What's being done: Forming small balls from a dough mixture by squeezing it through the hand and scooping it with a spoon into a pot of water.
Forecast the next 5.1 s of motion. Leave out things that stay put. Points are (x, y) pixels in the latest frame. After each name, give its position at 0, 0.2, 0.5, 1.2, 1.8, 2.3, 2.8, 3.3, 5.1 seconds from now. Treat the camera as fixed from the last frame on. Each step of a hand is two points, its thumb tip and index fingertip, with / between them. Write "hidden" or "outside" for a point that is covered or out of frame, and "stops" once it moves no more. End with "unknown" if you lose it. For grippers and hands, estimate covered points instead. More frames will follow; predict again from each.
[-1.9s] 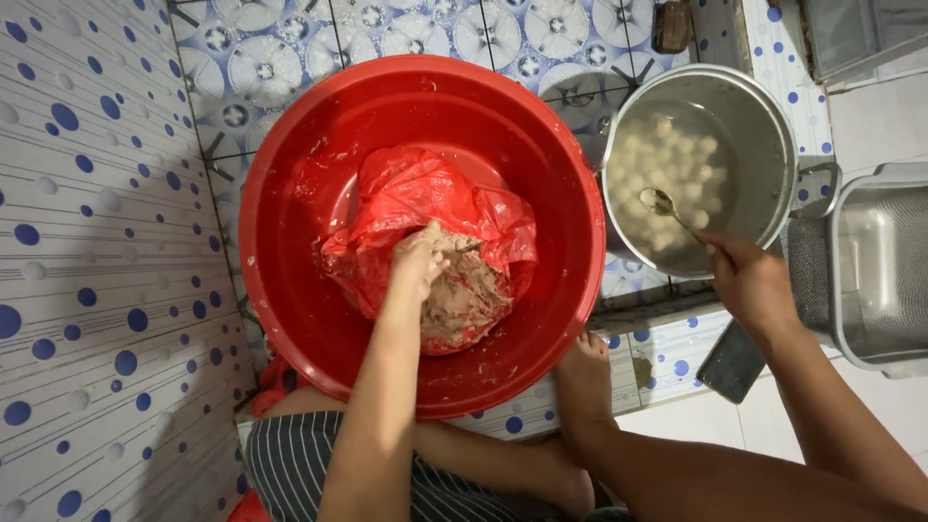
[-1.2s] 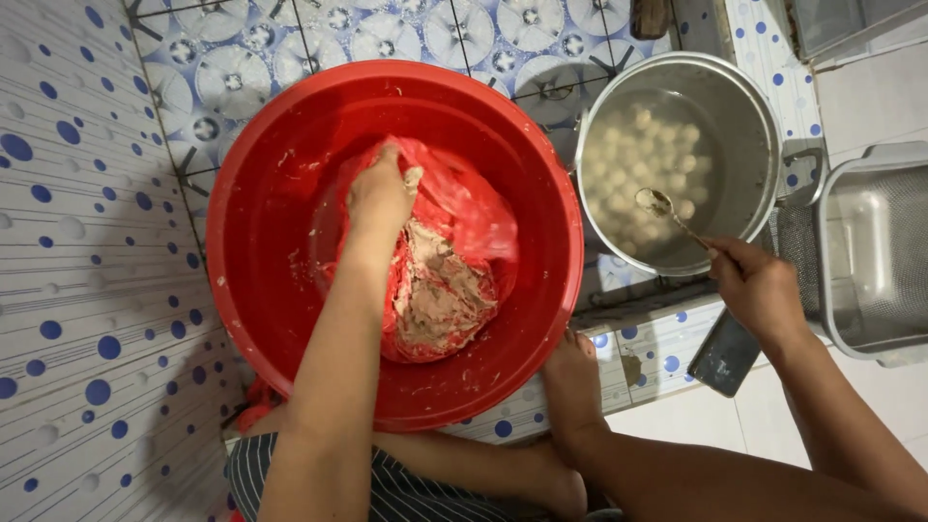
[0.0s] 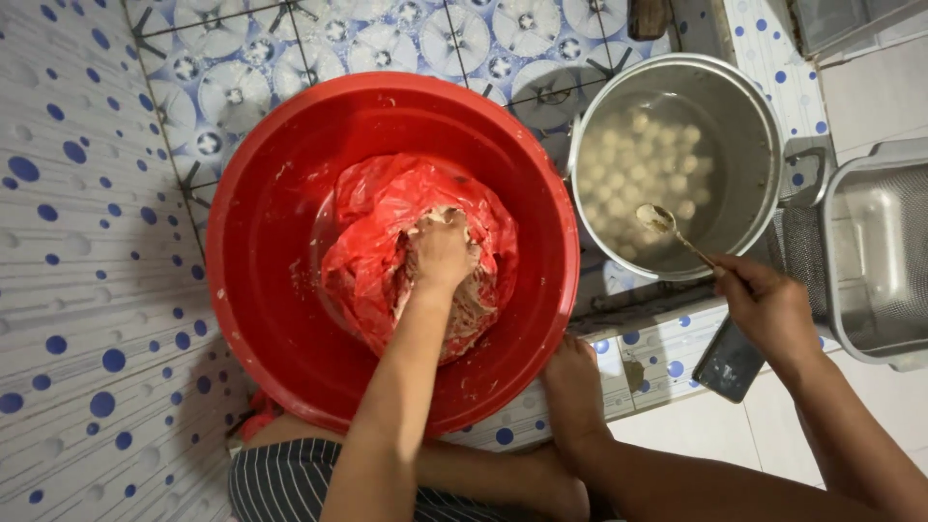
metal spoon: (676, 233) (679, 241) (671, 242) (662, 237) (614, 260) (582, 285) (552, 319) (553, 316) (560, 299)
beige dough mixture: (450, 276) (450, 276) (450, 274) (437, 309) (413, 301) (417, 310) (442, 302) (439, 306) (435, 308)
left hand: (471, 245)/(450, 215) (452, 238)/(456, 219) (457, 249)/(464, 216) (446, 332)/(439, 298) (389, 280)/(389, 267) (416, 294)/(406, 296) (466, 297)/(458, 288) (476, 307)/(449, 305) (443, 296)/(436, 330)
right hand: (722, 280)/(717, 260) (726, 286)/(718, 266) (719, 286)/(708, 267) (709, 280)/(698, 263) (670, 307)/(661, 284) (640, 327)/(623, 307) (606, 354)/(592, 342) (604, 350)/(590, 339) (617, 337)/(603, 326)

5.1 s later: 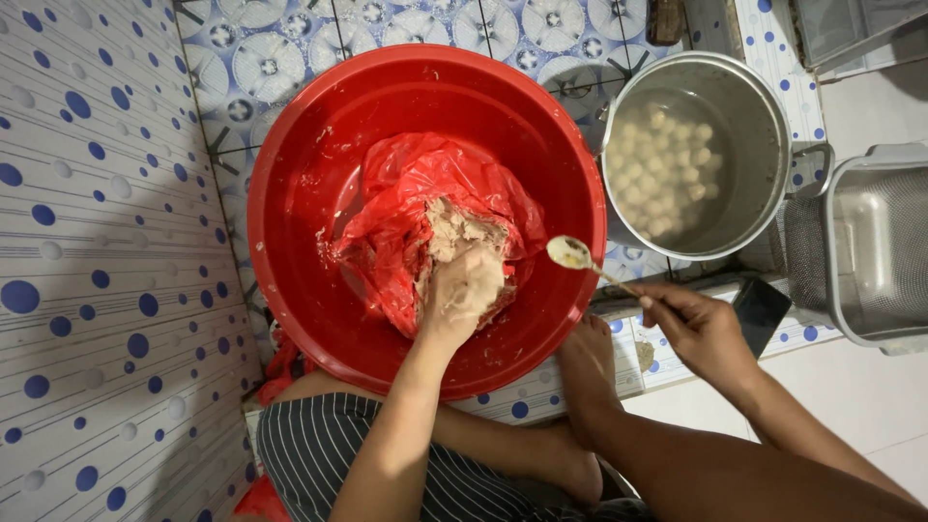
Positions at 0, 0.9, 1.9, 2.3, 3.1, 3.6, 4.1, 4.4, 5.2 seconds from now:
metal spoon: (593, 267) (516, 256) (675, 181) (668, 188) (695, 161) (685, 209) stops
beige dough mixture: (470, 267) (476, 260) (468, 253) (461, 256) (462, 259) (462, 269) (440, 262) (458, 271) (469, 277)
small dough ball: hidden (474, 265) (653, 170) hidden hidden hidden hidden hidden hidden
left hand: (482, 253)/(473, 285) (513, 267)/(499, 279) (479, 291)/(462, 255) (462, 290)/(443, 252) (475, 306)/(459, 282) (412, 308)/(441, 268) (414, 241)/(417, 234) (468, 266)/(460, 245) (501, 286)/(491, 269)
right hand: (650, 305)/(636, 294) (586, 300)/(562, 282) (706, 220)/(699, 213) (700, 219)/(689, 209) (725, 208)/(728, 203) (729, 251)/(713, 224) (726, 246)/(719, 231) stops

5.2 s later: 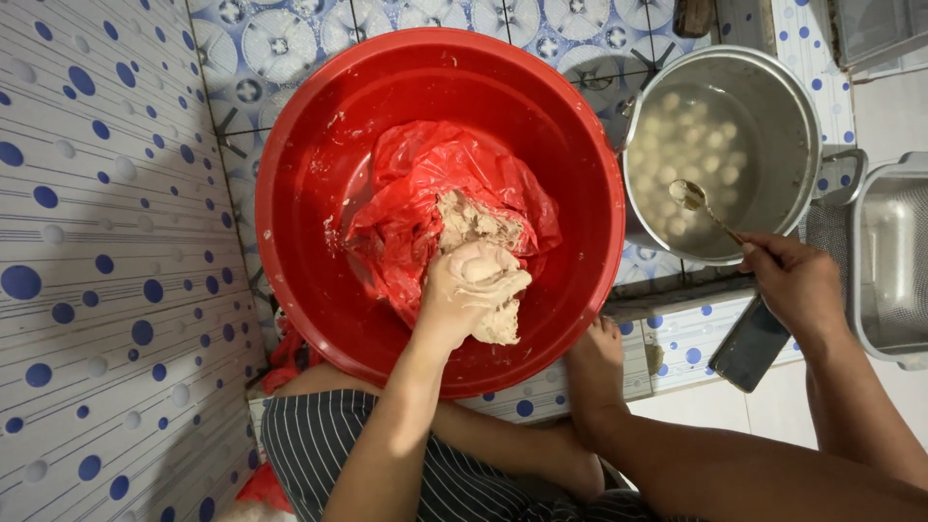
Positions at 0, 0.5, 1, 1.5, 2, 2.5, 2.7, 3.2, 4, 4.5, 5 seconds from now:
metal spoon: (708, 210) (708, 211) (706, 212) (730, 185) (544, 243) (519, 266) (524, 271) (665, 200) (746, 172) (739, 181) (729, 184)
beige dough mixture: (484, 273) (484, 269) (484, 269) (485, 267) (487, 269) (482, 254) (481, 250) (480, 247) (479, 245) (471, 253) (457, 260)
small dough ball: hidden hidden hidden hidden (484, 270) (480, 258) (494, 262) (641, 174) hidden hidden hidden
left hand: (517, 283)/(508, 266) (506, 284)/(505, 277) (508, 289)/(501, 265) (515, 275)/(510, 269) (524, 280)/(507, 272) (511, 266)/(501, 262) (507, 269)/(501, 261) (522, 258)/(501, 247) (480, 279)/(465, 291) (454, 231)/(461, 236) (452, 233)/(431, 232)
right hand: (753, 252)/(746, 238) (755, 254)/(747, 240) (751, 255)/(743, 241) (766, 241)/(761, 225) (615, 289)/(600, 277) (577, 305)/(557, 292) (579, 304)/(560, 298) (706, 244)/(694, 242) (764, 227)/(754, 212) (767, 236)/(753, 220) (760, 235)/(745, 220)

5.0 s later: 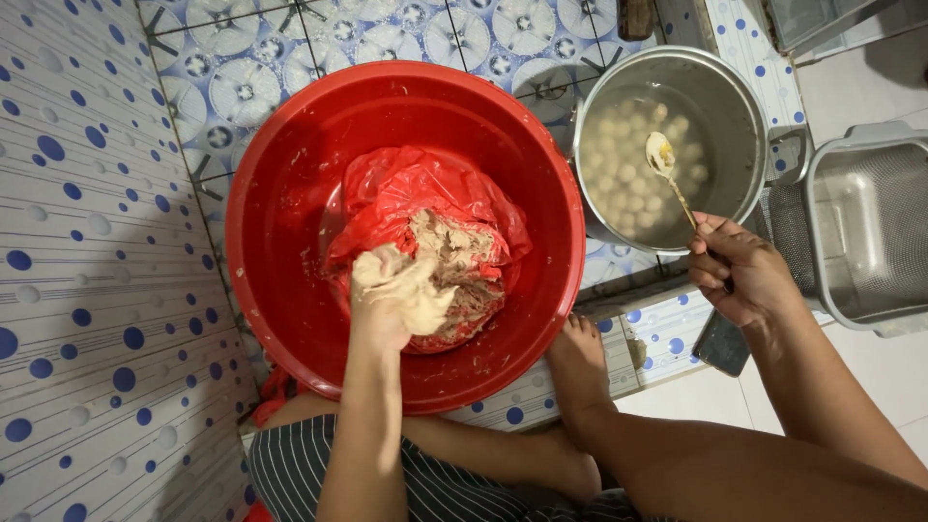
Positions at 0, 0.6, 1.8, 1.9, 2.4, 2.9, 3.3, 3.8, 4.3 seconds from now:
metal spoon: (673, 183) (670, 183) (649, 190) (646, 191) (575, 208) (510, 245) (494, 259) (486, 263) (504, 285)
beige dough mixture: (423, 283) (398, 281) (427, 276) (424, 277) (442, 278) (444, 286) (450, 284) (455, 278) (452, 270)
left hand: (417, 258)/(396, 259) (387, 255)/(378, 243) (449, 274)/(432, 269) (444, 269)/(421, 280) (480, 288)/(458, 270) (491, 289)/(464, 287) (504, 289)/(479, 267) (498, 271)/(485, 282) (489, 280)/(484, 268)
right hand: (708, 227)/(693, 214) (705, 228)/(689, 215) (687, 232)/(667, 222) (686, 231)/(666, 223) (629, 263)/(617, 240) (573, 280)/(556, 264) (560, 295)/(542, 278) (549, 302)/(528, 283) (555, 308)/(542, 308)

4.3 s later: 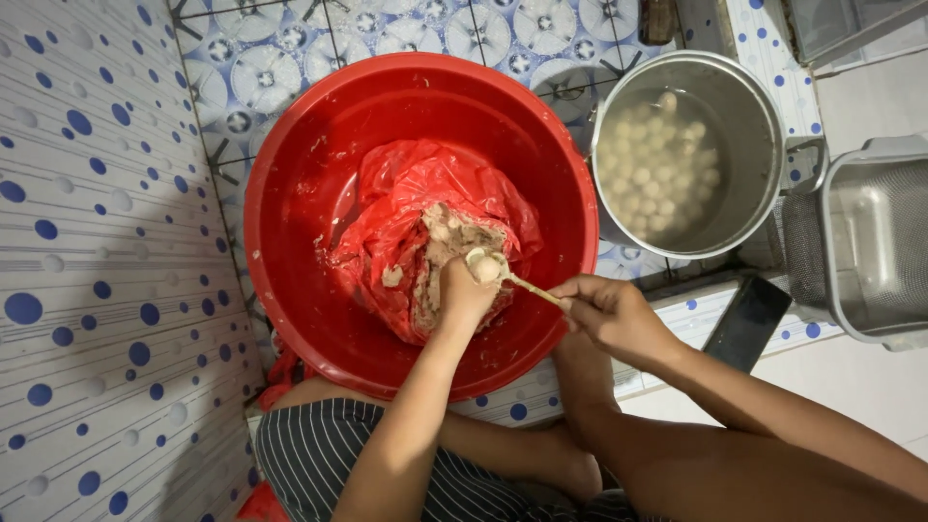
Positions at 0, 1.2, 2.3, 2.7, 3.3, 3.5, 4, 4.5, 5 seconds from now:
metal spoon: (513, 278) (692, 214) (870, 319) (837, 328) (803, 338) (804, 305) (754, 241) (712, 252) (697, 271)
beige dough mixture: (460, 264) (465, 251) (470, 263) (477, 264) (466, 266) (486, 277) (492, 272) (476, 304) (476, 309)
left hand: (496, 276)/(491, 263) (469, 286)/(459, 285) (451, 247)/(445, 236) (436, 231)/(456, 238) (448, 264)/(438, 243) (464, 245)/(464, 231) (500, 270)/(493, 241) (507, 289)/(499, 262) (500, 310)/(487, 293)
right hand: (563, 303)/(549, 302) (731, 263)/(719, 252) (801, 415)/(775, 406) (836, 428)/(806, 414) (783, 371)/(748, 368) (777, 346)/(745, 341) (737, 298)/(712, 297) (703, 308)/(690, 307) (698, 331)/(680, 330)

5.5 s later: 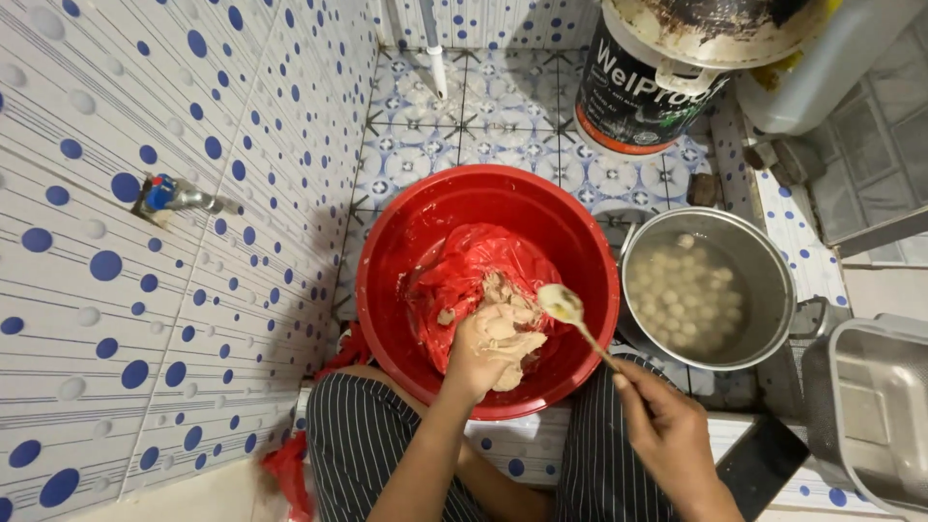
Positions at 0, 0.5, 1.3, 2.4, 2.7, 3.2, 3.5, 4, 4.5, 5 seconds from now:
metal spoon: (580, 326) (519, 315) (538, 338) (595, 323) (544, 374) (540, 382) (541, 383) (560, 370) stops
beige dough mixture: (505, 335) (500, 336) (499, 320) (511, 323) (505, 325) (502, 338) (485, 351) (507, 375) (503, 384) (503, 382)
small dough ball: hidden (490, 327) (520, 322) (577, 303) hidden hidden hidden hidden hidden hidden
left hand: (529, 342)/(522, 314) (526, 336)/(519, 326) (499, 341)/(500, 334) (530, 322)/(510, 310) (507, 305)/(504, 292) (507, 325)/(510, 322) (480, 333)/(471, 335) (494, 331)/(494, 358) (523, 383)/(516, 372) (542, 391)/(522, 356)
right hand: (622, 387)/(616, 363) (580, 371)/(565, 340) (584, 368)/(567, 362) (624, 363)/(616, 351) (580, 401)/(565, 395) (584, 416)/(569, 406) (570, 419)/(560, 408) (581, 403)/(572, 394) stops

